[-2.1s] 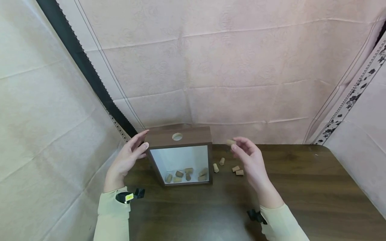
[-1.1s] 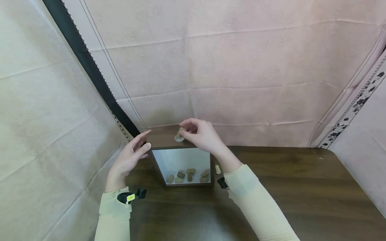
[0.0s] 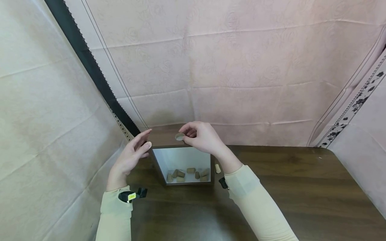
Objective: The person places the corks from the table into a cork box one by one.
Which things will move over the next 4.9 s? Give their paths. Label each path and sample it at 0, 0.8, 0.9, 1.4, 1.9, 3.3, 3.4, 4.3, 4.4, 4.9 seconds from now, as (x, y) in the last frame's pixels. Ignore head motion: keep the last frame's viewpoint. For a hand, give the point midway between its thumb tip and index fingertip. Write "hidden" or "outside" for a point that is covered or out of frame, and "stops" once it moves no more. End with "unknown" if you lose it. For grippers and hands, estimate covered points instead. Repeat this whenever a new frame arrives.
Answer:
tan cork: (242, 174) (242, 174) (242, 174) (242, 174) (242, 174) (242, 175) (241, 175) (243, 176) (243, 174) (239, 157)
right hand: (180, 136) (189, 130) (198, 129) (226, 145) (240, 163) (243, 175) (243, 175) (244, 176) (243, 175) (239, 156)

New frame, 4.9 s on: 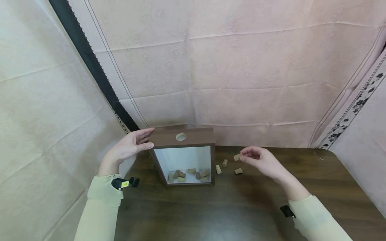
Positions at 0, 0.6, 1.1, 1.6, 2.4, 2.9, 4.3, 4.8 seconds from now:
tan cork: (238, 157) (209, 130) (185, 130) (182, 132) hidden hidden hidden hidden
right hand: (239, 156) (210, 128) (184, 128) (180, 130) (179, 136) (179, 135) (218, 136) (230, 163)

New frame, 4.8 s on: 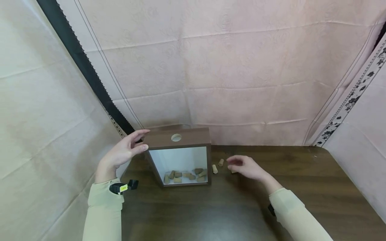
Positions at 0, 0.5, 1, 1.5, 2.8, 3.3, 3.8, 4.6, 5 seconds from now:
tan cork: (234, 171) (235, 171) (235, 171) (235, 171) (235, 160) (230, 134) (198, 125) (175, 129) (176, 133)
right hand: (226, 162) (230, 170) (233, 171) (233, 172) (233, 160) (229, 134) (199, 124) (171, 127) (172, 132)

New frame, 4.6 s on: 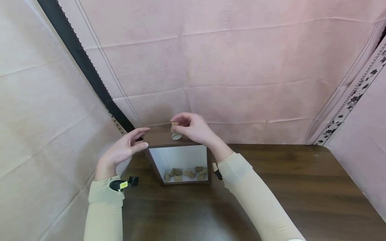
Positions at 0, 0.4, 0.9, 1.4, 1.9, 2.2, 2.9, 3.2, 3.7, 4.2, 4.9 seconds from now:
pale cork: (214, 166) (214, 166) (214, 166) (214, 166) (214, 166) (214, 166) (214, 166) (214, 166) (215, 168) (215, 170) (217, 178)
right hand: (171, 126) (172, 130) (171, 132) (171, 130) (172, 129) (178, 120) (214, 127) (215, 147) (212, 165) (213, 169) (214, 178)

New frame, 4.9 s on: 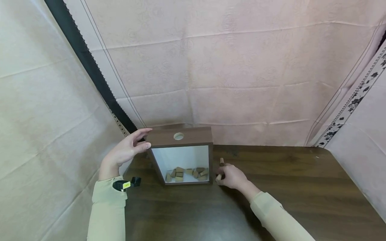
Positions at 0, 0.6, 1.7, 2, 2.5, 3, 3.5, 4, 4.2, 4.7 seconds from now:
pale cork: (218, 178) (224, 180) (232, 148) (223, 136) (200, 127) (183, 130) (182, 132) hidden hidden hidden
right hand: (215, 179) (222, 182) (232, 144) (223, 132) (198, 124) (179, 128) (178, 132) stops

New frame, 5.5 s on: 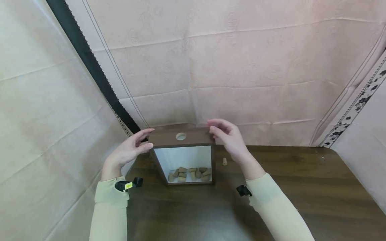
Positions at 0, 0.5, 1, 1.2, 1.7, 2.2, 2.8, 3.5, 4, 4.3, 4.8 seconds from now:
tan cork: (224, 161) (224, 161) (224, 161) (224, 162) (224, 162) (223, 162) (230, 153) (234, 135) (210, 125) (185, 131) (181, 134)
right hand: (207, 126) (222, 149) (224, 159) (223, 161) (222, 161) (222, 162) (228, 151) (233, 134) (207, 122) (184, 129) (180, 132)

